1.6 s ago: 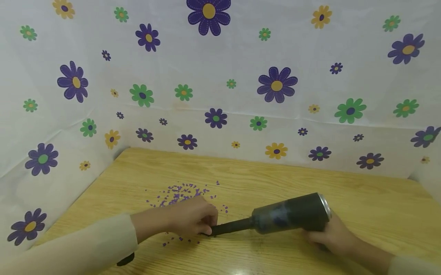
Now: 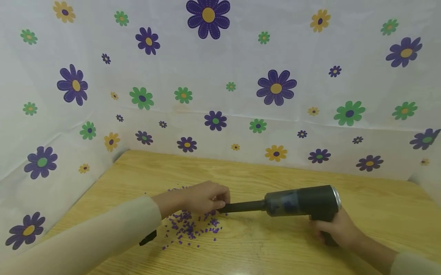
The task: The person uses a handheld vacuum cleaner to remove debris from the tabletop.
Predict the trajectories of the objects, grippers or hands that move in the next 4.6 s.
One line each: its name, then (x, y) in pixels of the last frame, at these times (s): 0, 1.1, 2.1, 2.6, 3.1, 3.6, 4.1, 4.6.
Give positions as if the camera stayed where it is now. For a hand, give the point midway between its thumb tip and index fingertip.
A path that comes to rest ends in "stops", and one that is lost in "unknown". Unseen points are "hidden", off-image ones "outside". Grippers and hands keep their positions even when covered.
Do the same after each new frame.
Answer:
black handheld vacuum cleaner: (298, 202) (301, 199) (288, 173) (296, 171) (279, 174) (281, 185) (288, 196) (287, 192)
left hand: (220, 201) (226, 199) (222, 171) (230, 170) (213, 184) (210, 203) (213, 218) (211, 210)
right hand: (299, 215) (302, 211) (288, 188) (295, 187) (281, 185) (284, 195) (292, 206) (289, 206)

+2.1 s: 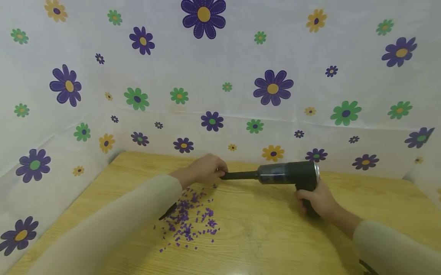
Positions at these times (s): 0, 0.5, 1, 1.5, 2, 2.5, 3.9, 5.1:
black handheld vacuum cleaner: (285, 173) (293, 171) (276, 174) (278, 185) (285, 196) (284, 192) (276, 192) (265, 195)
left hand: (220, 171) (227, 171) (210, 185) (208, 204) (211, 219) (209, 211) (202, 210) (192, 214)
right hand: (285, 188) (292, 187) (279, 185) (282, 195) (289, 206) (287, 206) (279, 205) (270, 206)

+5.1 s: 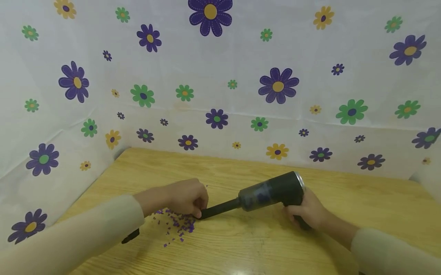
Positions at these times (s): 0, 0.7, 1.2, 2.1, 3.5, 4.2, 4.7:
black handheld vacuum cleaner: (269, 192) (266, 197) (276, 173) (261, 181) (265, 172) (253, 174) (255, 179)
left hand: (196, 211) (192, 217) (209, 177) (192, 194) (199, 175) (189, 185) (188, 194)
right hand: (273, 204) (273, 207) (276, 190) (265, 194) (266, 188) (257, 188) (259, 191)

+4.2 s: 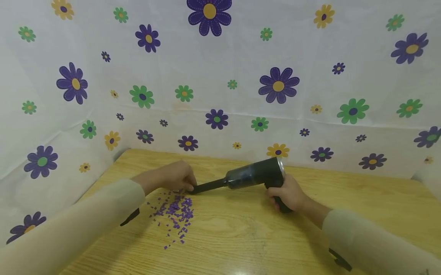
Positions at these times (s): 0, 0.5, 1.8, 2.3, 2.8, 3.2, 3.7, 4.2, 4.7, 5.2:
black handheld vacuum cleaner: (254, 175) (256, 180) (258, 195) (255, 219) (254, 233) (263, 209) (278, 190) (279, 196) (272, 198) (253, 192)
left hand: (189, 186) (188, 195) (186, 216) (176, 233) (179, 226) (190, 205) (204, 192) (205, 198) (198, 204) (184, 196)
right hand: (258, 188) (259, 192) (265, 206) (260, 225) (260, 237) (264, 214) (277, 207) (280, 214) (274, 215) (255, 210)

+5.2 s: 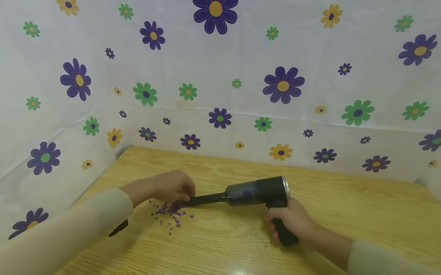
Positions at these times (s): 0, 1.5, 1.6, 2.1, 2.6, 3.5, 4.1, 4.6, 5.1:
black handheld vacuum cleaner: (256, 192) (248, 170) (247, 169) (240, 173) (240, 174) (232, 173) (226, 165) (226, 167) (223, 174)
left hand: (187, 195) (186, 176) (185, 177) (175, 193) (173, 201) (171, 184) (176, 178) (173, 183) (167, 192)
right hand: (258, 210) (252, 185) (252, 183) (249, 185) (247, 184) (236, 179) (234, 169) (234, 172) (231, 177)

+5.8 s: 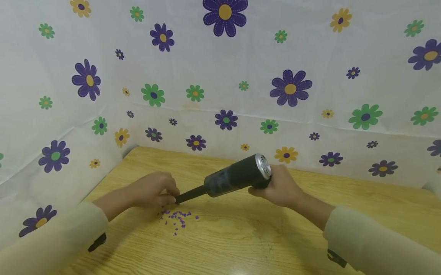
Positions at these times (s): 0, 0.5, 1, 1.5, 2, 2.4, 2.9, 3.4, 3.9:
black handheld vacuum cleaner: (233, 177) (240, 180) (244, 185) (254, 189) (256, 186) (242, 186) (247, 193) (250, 199) (244, 198)
left hand: (173, 198) (178, 200) (181, 205) (189, 207) (189, 203) (179, 202) (180, 213) (179, 220) (174, 214)
right hand: (241, 180) (247, 184) (252, 189) (262, 192) (262, 192) (249, 193) (254, 197) (255, 202) (250, 199)

